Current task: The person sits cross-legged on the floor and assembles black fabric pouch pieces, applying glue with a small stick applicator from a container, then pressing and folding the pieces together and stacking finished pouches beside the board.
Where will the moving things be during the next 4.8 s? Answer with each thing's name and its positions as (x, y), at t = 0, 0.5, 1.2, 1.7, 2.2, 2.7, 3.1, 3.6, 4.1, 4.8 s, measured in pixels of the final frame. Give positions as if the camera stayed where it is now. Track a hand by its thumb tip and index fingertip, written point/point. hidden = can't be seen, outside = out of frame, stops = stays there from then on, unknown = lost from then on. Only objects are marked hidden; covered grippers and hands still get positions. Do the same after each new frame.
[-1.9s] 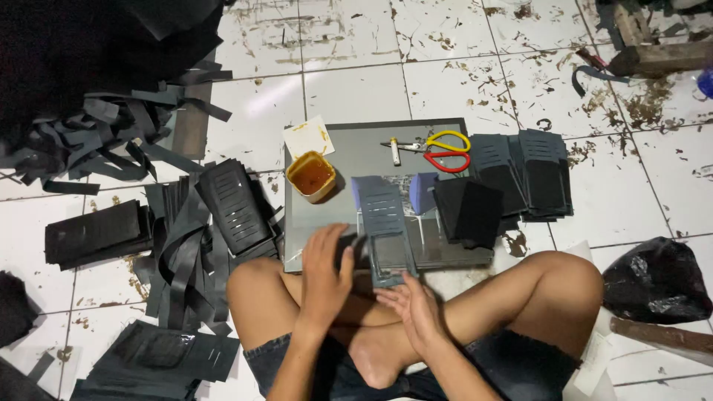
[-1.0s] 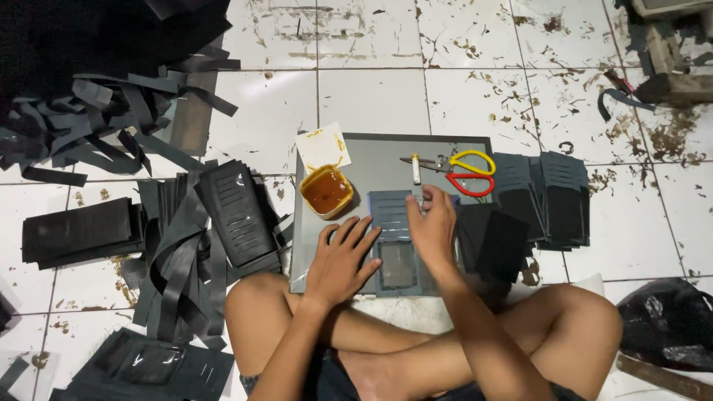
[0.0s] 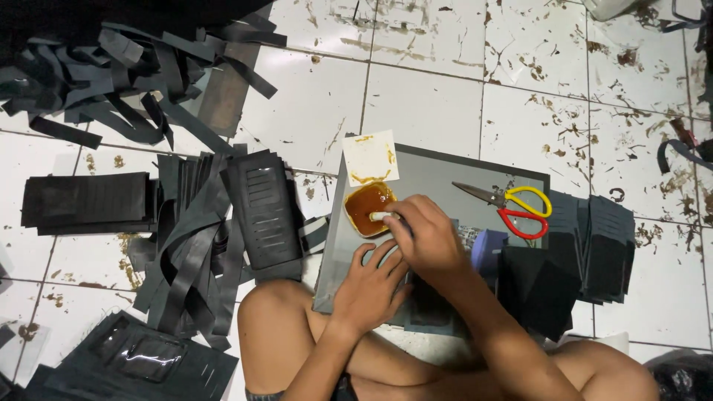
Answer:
small white glue applicator stick: (384, 216) (373, 211) (438, 230) (473, 271) (464, 268) (438, 264) (457, 252) (387, 210) (371, 206) (427, 221)
right hand: (390, 222)/(389, 210) (386, 211)/(385, 204) (453, 215)/(442, 225) (482, 274)/(487, 264) (458, 271)/(465, 265) (430, 267)/(433, 260) (470, 259)/(471, 252) (396, 216)/(394, 205) (379, 204)/(379, 203) (443, 208)/(432, 219)

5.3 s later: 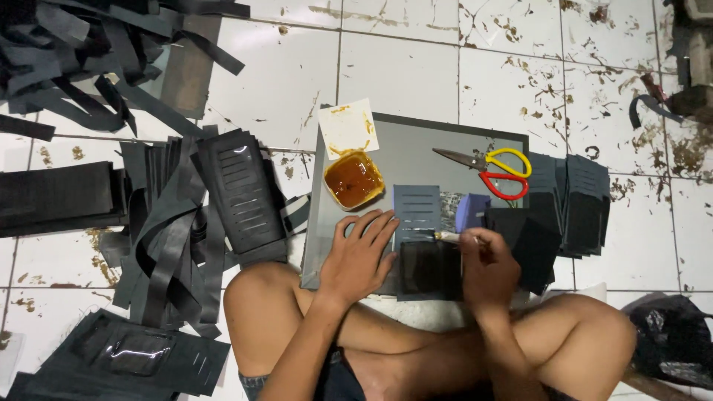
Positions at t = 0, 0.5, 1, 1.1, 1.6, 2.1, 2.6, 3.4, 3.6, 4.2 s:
small white glue applicator stick: (451, 236) (443, 234) (412, 234) (411, 234) (404, 246) (402, 286) (430, 283) (360, 170) (376, 176) (456, 231)
left hand: (396, 253)/(399, 220) (396, 253)/(398, 221) (395, 253)/(397, 219) (395, 252)/(398, 218) (386, 247)/(397, 219) (384, 244)/(391, 215) (384, 245)/(391, 215) (383, 250)/(393, 227) (389, 249)/(391, 227) (394, 243)/(396, 216)
right hand: (461, 236)/(468, 233) (443, 234)/(447, 234) (407, 234)/(412, 232) (405, 234)/(409, 232) (402, 251)/(403, 246) (404, 293)/(402, 287) (445, 288)/(442, 279) (355, 167)/(363, 161) (377, 169)/(379, 166) (465, 235)/(467, 228)

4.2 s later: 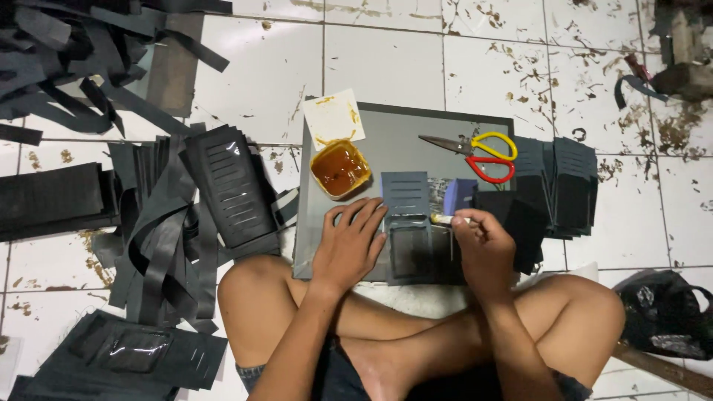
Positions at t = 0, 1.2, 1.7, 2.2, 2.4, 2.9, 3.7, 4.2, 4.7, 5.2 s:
small white glue applicator stick: (448, 219) (437, 261) (442, 277) (433, 279) (425, 288) (416, 279) (415, 280) (430, 283) (410, 296) (415, 293)
right hand: (456, 223)/(458, 216) (436, 259)/(436, 258) (443, 277)/(443, 276) (435, 281)/(433, 278) (417, 287)/(417, 285) (416, 280)/(417, 278) (413, 283)/(413, 280) (433, 292)/(435, 285) (410, 302)/(416, 293) (410, 292)/(416, 289)

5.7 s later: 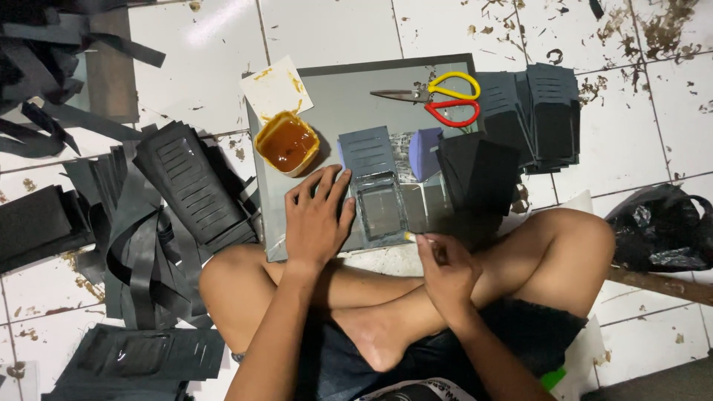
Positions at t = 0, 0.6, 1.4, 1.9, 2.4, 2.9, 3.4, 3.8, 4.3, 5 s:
small white glue applicator stick: (419, 238) (426, 207) (410, 103) (408, 122) (429, 94) (409, 99) (398, 102) stops
left hand: (353, 200)/(350, 172) (350, 198)/(352, 172) (357, 198)/(355, 172) (358, 201)/(355, 171) (358, 202)/(353, 172) (358, 203)/(352, 180) (358, 202)/(350, 176) (344, 193)/(345, 165) (322, 205)/(316, 212) (377, 291)/(373, 303)
right hand: (416, 238)/(426, 239) (432, 222)/(440, 216) (407, 115)/(413, 104) (404, 121)/(404, 113) (435, 103)/(437, 101) (416, 113)/(416, 103) (395, 128)/(398, 118) (398, 154)/(381, 141) (456, 215)/(463, 202) (472, 206)/(475, 199)

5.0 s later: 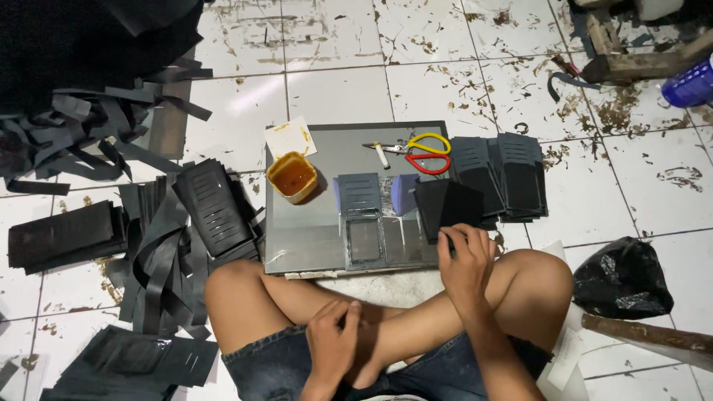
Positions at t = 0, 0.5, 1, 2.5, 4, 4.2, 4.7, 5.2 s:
black rectangular fabric piece: (460, 211) (384, 272) (374, 286) (366, 243) stops
left hand: (356, 306)/(353, 319) (372, 299)/(376, 288) (351, 300)/(350, 298) (349, 252)/(342, 262) (351, 249)/(344, 260) (350, 249)/(343, 258) (349, 249)/(337, 257) (339, 240)/(337, 233)
right hand: (441, 237)/(442, 230) (415, 292)/(415, 284) (398, 290)/(392, 281) (382, 242)/(386, 248) (382, 242)/(389, 247) (383, 242)/(390, 248) (382, 238)/(393, 248) (388, 236)/(389, 235)

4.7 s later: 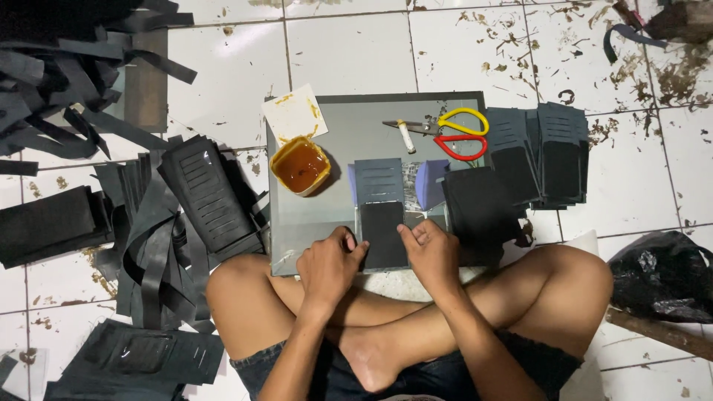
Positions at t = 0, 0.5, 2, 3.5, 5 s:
left hand: (364, 247)/(349, 255) (352, 236)/(349, 226) (341, 226)/(360, 208) (351, 227)/(359, 212) (352, 228)/(360, 207)
right hand: (400, 231)/(412, 241) (407, 229)/(409, 228) (375, 260)/(358, 226) (386, 283)/(363, 260) (388, 230)/(383, 199)

